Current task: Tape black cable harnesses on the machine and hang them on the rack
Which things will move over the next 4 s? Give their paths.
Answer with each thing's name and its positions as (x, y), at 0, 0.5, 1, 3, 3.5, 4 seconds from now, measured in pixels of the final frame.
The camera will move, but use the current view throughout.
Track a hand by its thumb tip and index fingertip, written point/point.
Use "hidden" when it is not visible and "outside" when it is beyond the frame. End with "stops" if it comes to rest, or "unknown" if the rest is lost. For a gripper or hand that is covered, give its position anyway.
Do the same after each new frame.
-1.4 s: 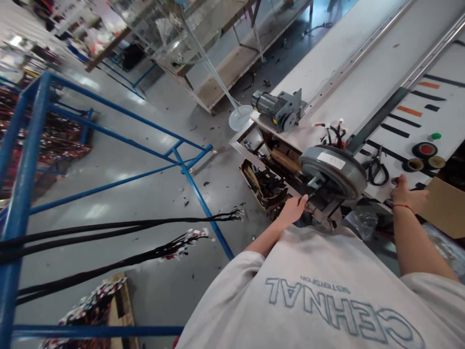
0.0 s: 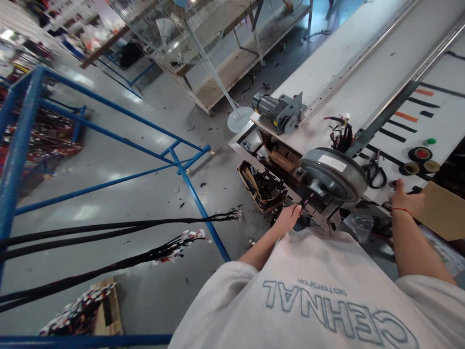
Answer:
black cable harness with connectors: (337, 147) (337, 146) (345, 145) (355, 150) (356, 150) (358, 149)

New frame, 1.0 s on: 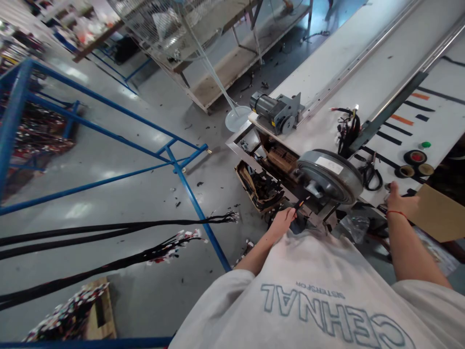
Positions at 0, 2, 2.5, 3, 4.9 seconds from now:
black cable harness with connectors: (341, 147) (351, 153) (353, 152) (355, 152) (358, 147)

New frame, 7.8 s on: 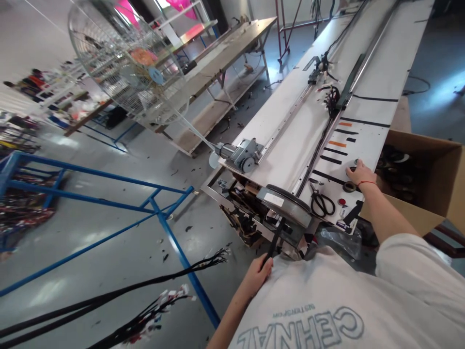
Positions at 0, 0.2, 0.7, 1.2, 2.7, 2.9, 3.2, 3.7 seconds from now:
black cable harness with connectors: (304, 181) (304, 182) (294, 183) (301, 181) hidden (296, 180) stops
left hand: (273, 260)/(271, 272) (274, 246)/(273, 260) (258, 231)/(262, 239) (267, 234)/(268, 241) unknown
right hand: (346, 169)/(358, 163) (346, 167)/(358, 163) (272, 234)/(271, 226) (268, 223)/(270, 228) (233, 234)/(222, 228) (269, 244)/(260, 239) (264, 222)/(268, 227) unknown

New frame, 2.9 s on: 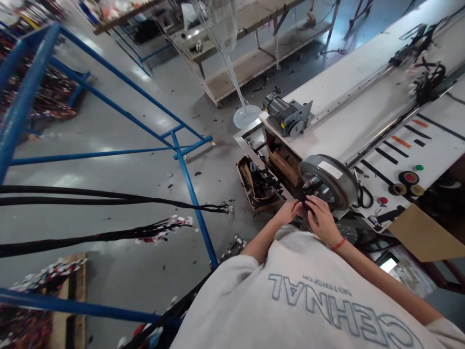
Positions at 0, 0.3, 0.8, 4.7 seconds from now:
left hand: (302, 203)/(303, 209) (303, 207)/(301, 207) (288, 221)/(284, 225) (260, 236)/(261, 237)
right hand: (309, 210)/(300, 202) (300, 190)/(300, 196) unknown

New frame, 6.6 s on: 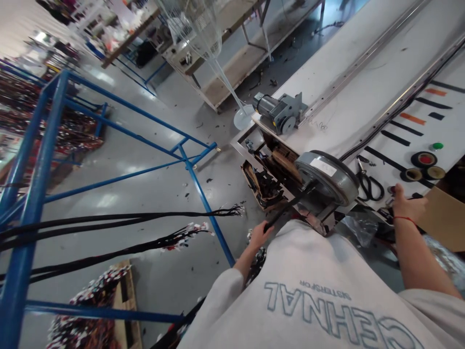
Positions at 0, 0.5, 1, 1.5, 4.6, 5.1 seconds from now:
left hand: (272, 227)/(271, 228) (286, 220)/(285, 220) (301, 205)/(299, 211) (299, 214)/(297, 211) (275, 221)/(286, 215) unknown
right hand: (391, 189)/(416, 199) (392, 189)/(416, 198) (392, 189)/(415, 198) (393, 188)/(416, 199) (299, 198)/(300, 199) (284, 203)/(292, 215)

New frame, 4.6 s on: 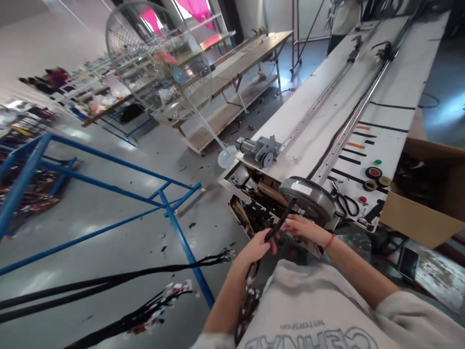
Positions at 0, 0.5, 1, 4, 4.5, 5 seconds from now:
black cable harness with connectors: (320, 165) (317, 170) (287, 217) hidden hidden hidden
right hand: (286, 219)/(288, 220) (274, 228)/(284, 239) (283, 230)/(284, 226) outside unknown

